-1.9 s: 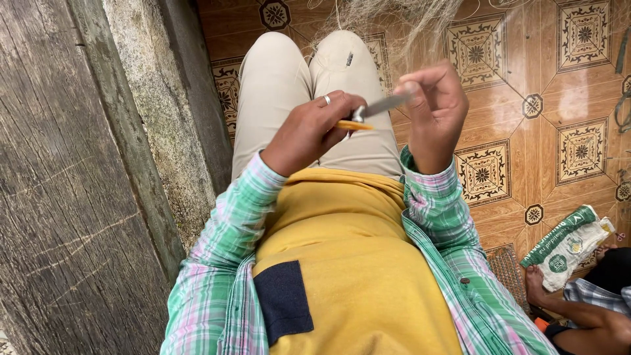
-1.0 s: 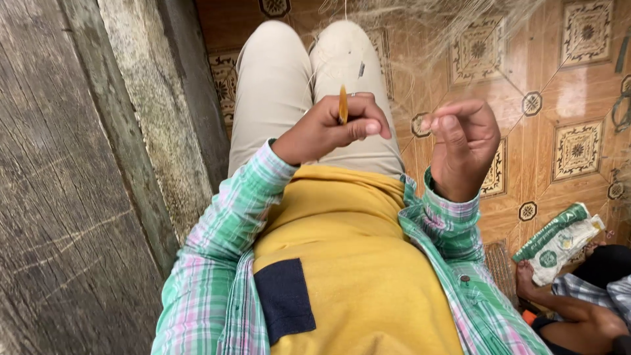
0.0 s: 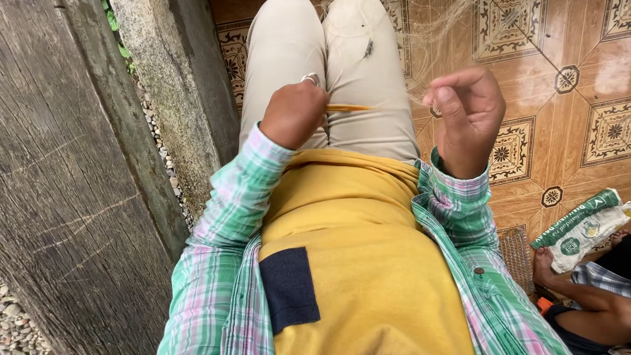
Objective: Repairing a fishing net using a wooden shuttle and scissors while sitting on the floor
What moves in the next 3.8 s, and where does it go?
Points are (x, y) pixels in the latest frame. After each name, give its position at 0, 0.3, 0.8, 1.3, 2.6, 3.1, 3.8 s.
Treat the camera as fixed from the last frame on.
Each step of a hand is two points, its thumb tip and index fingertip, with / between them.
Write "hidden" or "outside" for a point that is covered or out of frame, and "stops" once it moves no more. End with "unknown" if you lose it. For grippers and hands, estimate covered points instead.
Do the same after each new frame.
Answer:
orange netting shuttle: (335, 107) (328, 93) (321, 84) (312, 76) (361, 54) (367, 70) (410, 81)
metal scissors: (312, 81) (316, 67) (320, 84) (320, 80) hidden hidden hidden
translucent nylon fishing net: (434, 30) (425, 29) (430, 7) (424, 4) (449, 20) (449, 28) (450, 16)
left hand: (317, 118)/(310, 108) (307, 81)/(312, 70) (303, 71)/(311, 73) (302, 77)/(299, 80) (385, 63)/(396, 68) (407, 69)/(425, 84) (468, 83)/(485, 111)
right hand: (442, 85)/(439, 86) (444, 69)/(443, 71) (448, 26)/(448, 28) (458, 12)/(456, 13) (440, 81)/(441, 78) (355, 143)/(385, 82) (370, 138)/(376, 136)

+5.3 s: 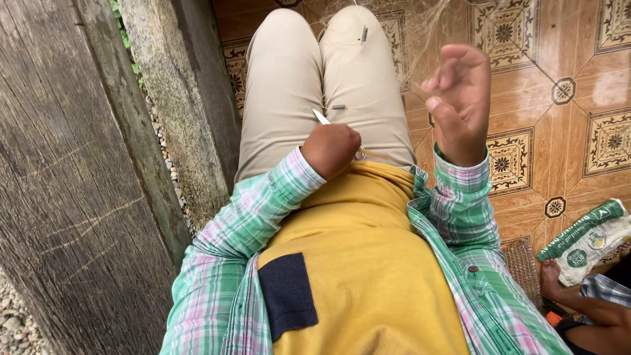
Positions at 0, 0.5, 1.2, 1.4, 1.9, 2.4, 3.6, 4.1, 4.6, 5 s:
orange netting shuttle: hidden (359, 151) (379, 53) (377, 53) (322, 50) (321, 55) (341, 80) (336, 77) (327, 73) (318, 64)
metal scissors: (331, 128) (344, 155) (337, 138) stops
translucent nylon fishing net: (424, 25) (436, 10) (429, 0) outside (434, 2) (426, 20) (429, 15) (430, 24) (427, 30) (426, 37)
left hand: (347, 147)/(346, 148) (343, 166)/(335, 148) (398, 65)/(394, 36) (400, 73)/(394, 70) (350, 57)/(346, 61) (342, 57)/(342, 65) (358, 79)/(356, 86) (357, 79)/(366, 67) (349, 62)/(348, 69) (342, 54)/(342, 62)
right hand: (430, 100)/(450, 55) (451, 93)/(478, 47) (424, 130)/(443, 83) (428, 123)/(452, 80) (435, 79)/(448, 57) (431, 69)/(427, 76) (421, 90)/(414, 58) (412, 82)/(405, 67) (406, 89)/(396, 91) (422, 93)/(428, 99)

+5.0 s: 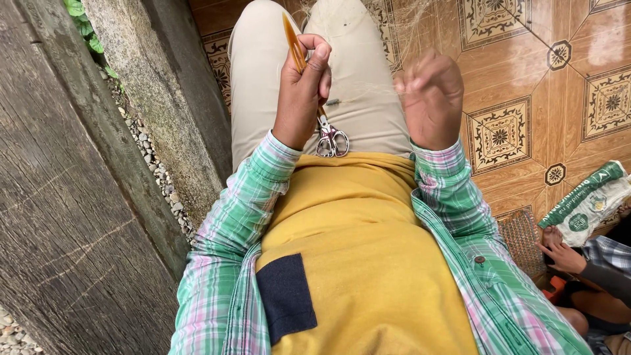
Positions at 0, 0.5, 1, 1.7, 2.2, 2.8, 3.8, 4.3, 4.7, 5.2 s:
orange netting shuttle: (300, 59) (290, 58) (289, 60) (291, 60) (288, 59) (311, 71) (312, 73) (307, 72) stops
translucent nylon fishing net: (414, 20) (423, 30) (422, 23) (411, 17) (410, 17) (408, 11) (412, 13) stops
left hand: (325, 47)/(325, 55) (315, 40)/(317, 50) (316, 42)/(318, 50) (316, 43)/(320, 52) (314, 43)/(316, 52) (335, 61)/(336, 64) (335, 63)/(336, 68) (330, 60)/(331, 65) stops
right hand: (414, 81)/(420, 87) (405, 82)/(400, 92) (411, 88)/(398, 83) (403, 85)/(377, 76) (402, 88)/(378, 77) (402, 93)/(383, 57) (396, 98)/(377, 78) (397, 98)/(379, 101) (396, 98)/(385, 102) (401, 97)/(401, 96)

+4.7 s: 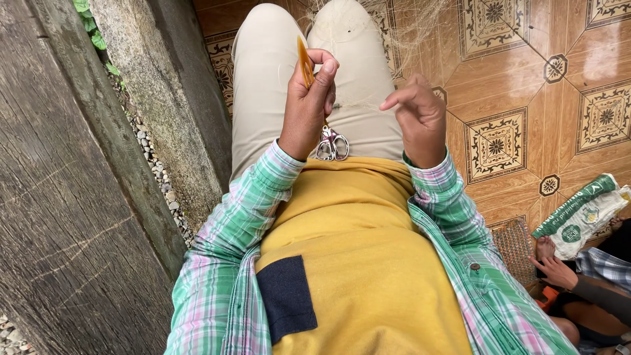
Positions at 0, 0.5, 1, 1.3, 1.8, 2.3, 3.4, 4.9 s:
orange netting shuttle: (308, 73) (309, 72) (298, 67) (301, 69) (304, 71) (307, 71) (372, 134) (350, 134)
translucent nylon fishing net: (422, 22) (421, 20) (419, 23) (418, 26) (419, 27) (415, 26) outside (424, 20)
left hand: (333, 63)/(332, 69) (334, 64)/(333, 70) (324, 55)/(326, 63) (327, 56)/(329, 64) (330, 59)/(331, 66) (332, 62)/(334, 67) (372, 100)/(376, 101) (326, 130)/(329, 123)
right hand: (397, 104)/(387, 108) (403, 103)/(403, 102) (401, 96)/(398, 104) (390, 95)/(388, 82) (380, 101)/(378, 102) (405, 105)/(383, 106) (387, 101)/(378, 96) (393, 72)/(394, 77)

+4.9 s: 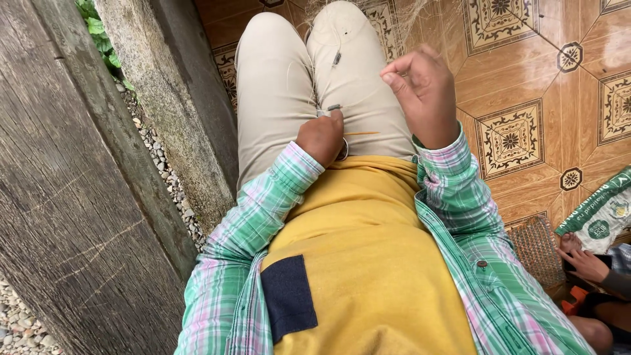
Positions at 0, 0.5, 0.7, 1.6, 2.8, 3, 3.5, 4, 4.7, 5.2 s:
orange netting shuttle: (353, 134) (338, 141) (340, 150) (353, 113) (356, 122) (358, 126) (359, 127) (359, 125) (349, 141) (345, 138)
metal scissors: (335, 138) (322, 154) (326, 155) (356, 98) (357, 100) (360, 107) (360, 106) (360, 106) (345, 143) (341, 144)
translucent nylon fishing net: (412, 18) (416, 1) outside (415, 16) (424, 4) (425, 4) (426, 5) (426, 4) (420, 2) outside
left hand: (330, 131)/(332, 125) (312, 145)/(313, 143) (318, 161)/(320, 147) (356, 116)/(359, 108) (355, 114)/(353, 90) (336, 122)/(344, 104) (337, 118)/(340, 108) (340, 119)/(339, 110) (330, 152)/(331, 144) (333, 153)/(333, 142)
right hand: (386, 70)/(388, 76) (410, 56)/(408, 57) (418, 52)/(416, 55) (373, 106)/(371, 102) (403, 80)/(399, 82) (406, 80)/(408, 84) (403, 83)/(408, 87) (403, 84)/(406, 85) (420, 51)/(421, 57) (427, 74)/(424, 78)

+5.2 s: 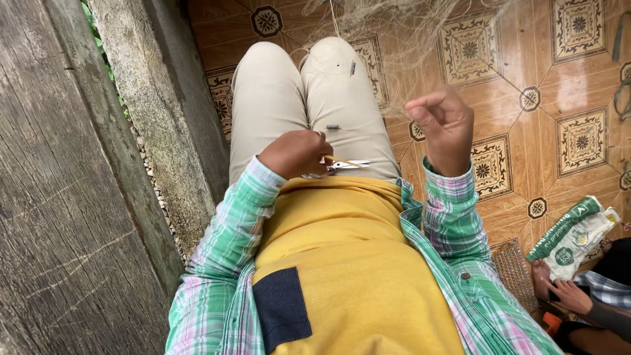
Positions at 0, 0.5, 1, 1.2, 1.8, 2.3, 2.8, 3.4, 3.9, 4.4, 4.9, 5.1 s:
orange netting shuttle: (335, 160) (349, 89) (344, 80) (328, 85) (316, 87) (312, 64) (314, 86) (313, 75) (313, 70) (318, 71) stops
translucent nylon fishing net: (414, 22) outside (411, 10) (403, 26) (400, 55) (399, 56) (401, 57) (397, 57) stops
left hand: (323, 173)/(323, 163) (367, 96)/(377, 85) (366, 94)/(363, 93) (347, 95)/(346, 96) (329, 86)/(331, 94) (328, 63)/(328, 74) (329, 84)/(329, 91) (329, 75)/(328, 84) (330, 69)/(328, 79) (334, 72)/(333, 81) stops
right hand: (412, 105)/(410, 108) (398, 127)/(397, 126) (406, 126)/(405, 121) (406, 121)/(410, 114) (411, 102)/(414, 109) (410, 97)/(419, 96) (407, 93)/(407, 98) (395, 93)/(400, 89) (384, 94)/(383, 74) (382, 89)/(373, 73) (384, 91)/(378, 71) (386, 87)/(385, 76)

